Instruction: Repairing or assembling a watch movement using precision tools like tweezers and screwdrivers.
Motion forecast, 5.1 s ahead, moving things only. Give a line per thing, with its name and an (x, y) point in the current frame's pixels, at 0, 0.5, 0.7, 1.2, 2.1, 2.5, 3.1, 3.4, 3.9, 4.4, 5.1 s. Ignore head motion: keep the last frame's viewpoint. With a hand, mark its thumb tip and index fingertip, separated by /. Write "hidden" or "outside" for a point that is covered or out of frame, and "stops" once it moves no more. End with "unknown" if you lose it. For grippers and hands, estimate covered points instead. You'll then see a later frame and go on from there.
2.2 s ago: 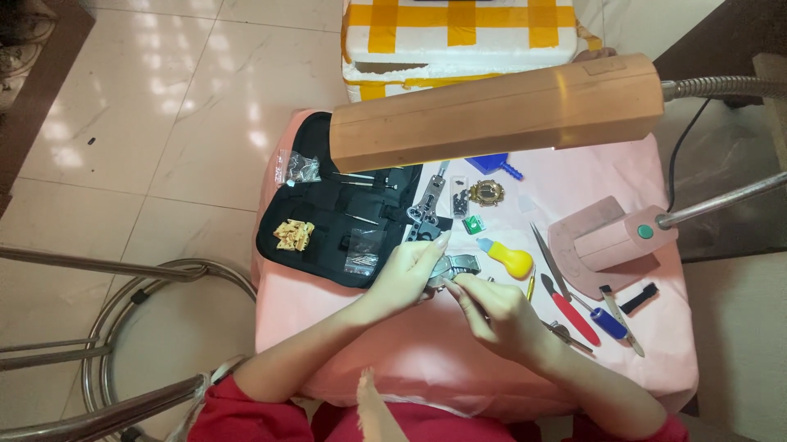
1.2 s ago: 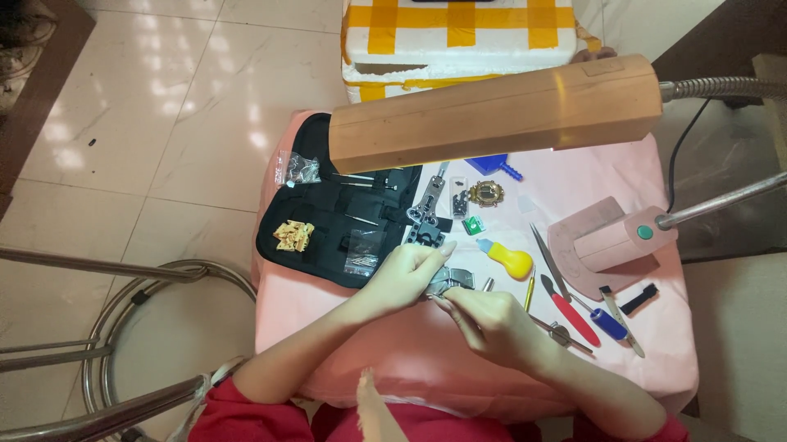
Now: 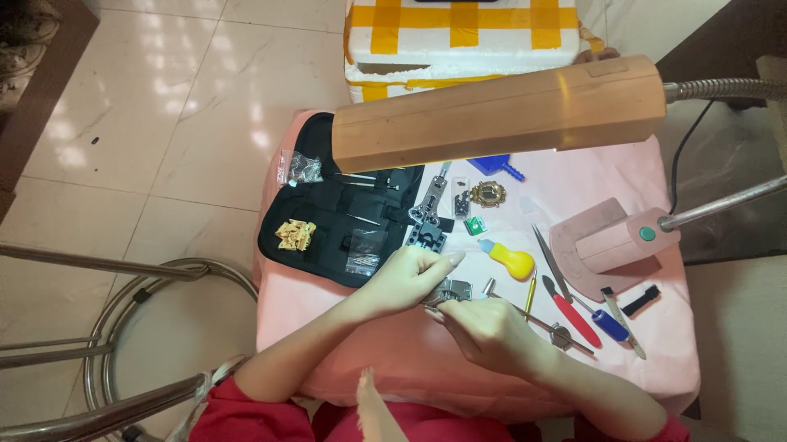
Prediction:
silver metal wristwatch: (449, 291) (438, 265) (439, 266) (441, 269) (444, 271) (446, 270) (448, 270) (446, 271) (448, 273) (449, 272) (451, 279)
thin metal precision screwdriver: (433, 311) (466, 284) (489, 289) (481, 293) (482, 291) (480, 297) (483, 292) (486, 288) (485, 289) (483, 293) (494, 298)
left hand: (460, 257)/(423, 293) (441, 231)/(416, 274) (443, 232)/(418, 274) (445, 235)/(428, 279) (449, 241)/(430, 281) (449, 242)/(431, 281) (444, 242)/(432, 277) (449, 241)/(434, 279) (449, 244)/(433, 280) (446, 245)/(435, 279) (453, 245)/(441, 288)
right hand: (442, 316)/(451, 325) (459, 301)/(466, 280) (469, 287)/(474, 277) (476, 288)/(464, 290) (481, 283)/(468, 303) (481, 291)/(470, 304) (486, 279)/(470, 309) (494, 273)/(471, 305) (494, 274)/(472, 309) (491, 275)/(470, 307) (501, 277)/(477, 309)

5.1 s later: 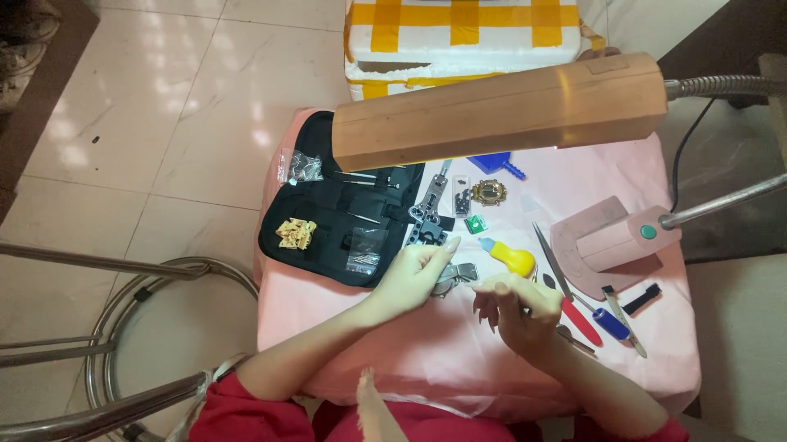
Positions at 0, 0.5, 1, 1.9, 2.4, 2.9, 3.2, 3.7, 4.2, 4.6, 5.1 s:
silver metal wristwatch: (451, 277) (450, 286) (447, 291) (447, 296) (449, 296) (449, 294) (448, 291) (449, 293) (447, 286) stops
thin metal precision screwdriver: (494, 297) (493, 303) (496, 308) (501, 317) (501, 315) (498, 313) (497, 307) (499, 293) (497, 276) (497, 286) (492, 290)
left hand: (453, 244)/(441, 287) (447, 234)/(425, 286) (432, 247)/(430, 302) (439, 249)/(433, 309) (443, 251)/(429, 303) (448, 253)/(433, 302) (450, 248)/(433, 301) (449, 243)/(440, 300) (446, 237)/(438, 294) stops
right hand: (501, 276)/(477, 308) (506, 305)/(478, 297) (509, 305)/(481, 298) (511, 318)/(482, 310) (514, 310)/(485, 314) (506, 308)/(482, 315) (502, 300)/(481, 313) (509, 269)/(488, 314) (499, 263)/(476, 286) (483, 279)/(475, 298) (479, 285)/(472, 296)

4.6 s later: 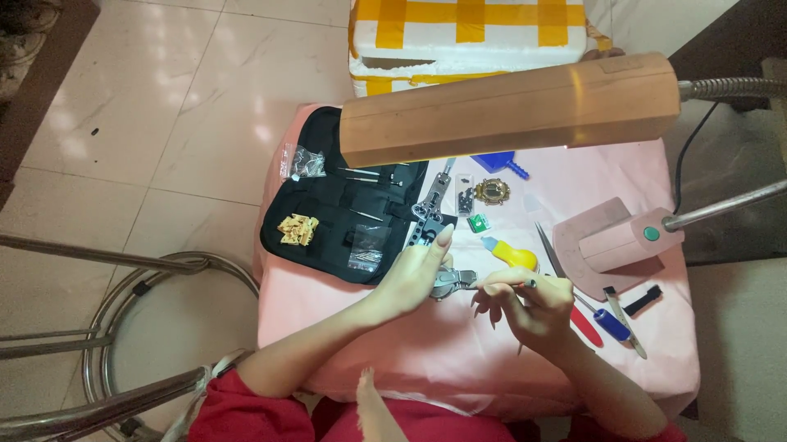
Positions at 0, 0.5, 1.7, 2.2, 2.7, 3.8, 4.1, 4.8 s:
silver metal wristwatch: (450, 281) (450, 281) (462, 297) (451, 297) (469, 295) (459, 290) (463, 290) (455, 281)
thin metal precision screwdriver: (502, 285) (496, 289) (491, 311) (494, 306) (502, 307) (503, 306) (495, 305) (489, 303)
black watch case holder: (425, 237) (425, 237) (425, 237) (427, 251) (440, 244) (468, 234) stops
left hand: (446, 231)/(440, 291) (445, 232)/(440, 289) (458, 308)/(450, 300) (448, 322)/(441, 282) (443, 291)/(456, 288) (452, 297)/(450, 275) (447, 283)/(455, 274) (445, 269)/(446, 259)
right hand: (487, 277)/(479, 296) (483, 284)/(476, 295) (488, 315)/(477, 310) (505, 302)/(494, 303) (498, 305)/(493, 302) (500, 304)/(494, 300) (496, 304)/(490, 297) (489, 305)/(484, 295)

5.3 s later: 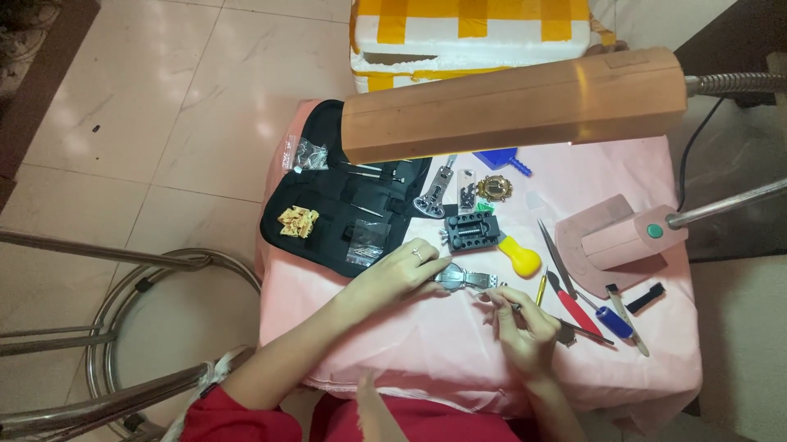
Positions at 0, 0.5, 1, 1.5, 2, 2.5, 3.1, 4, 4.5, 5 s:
silver metal wristwatch: (462, 277) (459, 277) (457, 280) (459, 283) (458, 284) (460, 285) (459, 284) (472, 286) stops
small watchmaker's hammer: (559, 320) (559, 320) (559, 320) (559, 320) (559, 320) (559, 320) (559, 320) (559, 320) (559, 320) (546, 311)
left hand: (447, 291)/(447, 260) (433, 267)/(441, 258) (431, 264)/(440, 260) (430, 267)/(441, 266) (431, 271)/(440, 267) (436, 277)/(440, 267) (440, 281)/(439, 269) (466, 295)/(472, 284) (462, 290)/(464, 291) (466, 296)/(462, 293)
right hand: (501, 300)/(494, 291) (504, 299)/(499, 289) (503, 300)/(496, 293) (499, 299)/(487, 294) (497, 300)/(484, 296) (497, 309)/(485, 301) (503, 314)/(489, 304) (498, 312)/(486, 300) (498, 310)/(484, 294) (543, 317)/(545, 294)

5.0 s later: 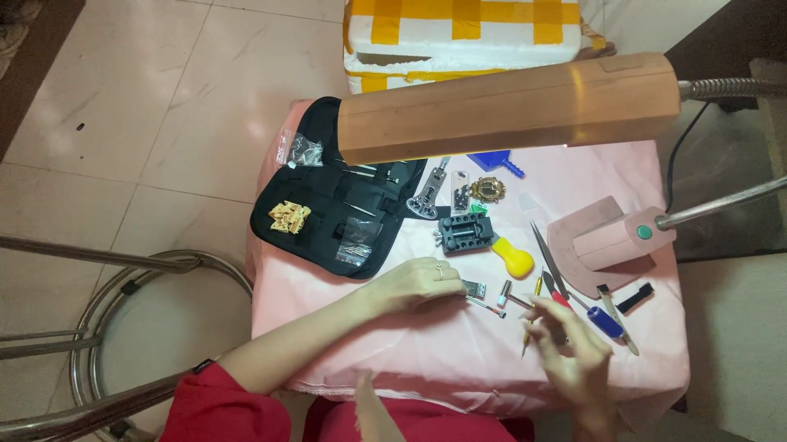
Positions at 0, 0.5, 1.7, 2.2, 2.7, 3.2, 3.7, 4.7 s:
small watchmaker's hammer: (541, 313) (557, 321) (580, 319) (558, 358) (531, 349) (533, 346) (544, 354) (538, 334)
left hand: (462, 299)/(458, 296) (479, 307)/(475, 291) (466, 295)/(478, 293) (464, 294)/(479, 293) (466, 296)/(478, 295) (465, 294)/(475, 295) (465, 296)/(475, 293) (467, 297)/(468, 297)
right hand: (538, 319)/(540, 296) (504, 315)/(503, 311) (577, 319)/(562, 320) (552, 347)/(537, 354) (548, 349)/(533, 364) (533, 343)/(517, 360) (535, 348)/(523, 354) (534, 330)/(519, 346)

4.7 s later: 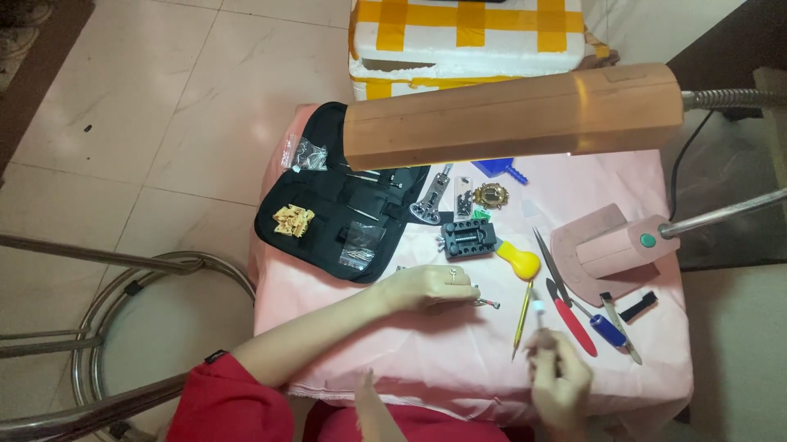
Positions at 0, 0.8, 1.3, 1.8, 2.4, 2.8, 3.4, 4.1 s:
silver metal wristwatch: (475, 290) (472, 294) (440, 282) (443, 282) (441, 276) (435, 276) stops
thin metal precision screwdriver: (487, 302) (475, 298) (470, 297) (468, 295) (458, 287) (453, 280) stops
small watchmaker's hammer: (541, 340) (535, 306) stops
left hand: (470, 302)/(471, 301) (469, 304)/(476, 295) (428, 296)/(429, 270) (427, 286)/(435, 264) (432, 296)/(440, 265) (430, 298)/(436, 271) stops
right hand: (536, 337)/(521, 352) (487, 308)/(479, 295) (485, 310)/(482, 304) (481, 311)/(478, 300) (468, 300)/(470, 293) (467, 291)/(458, 285) (463, 286)/(456, 285) (463, 298)/(457, 290)

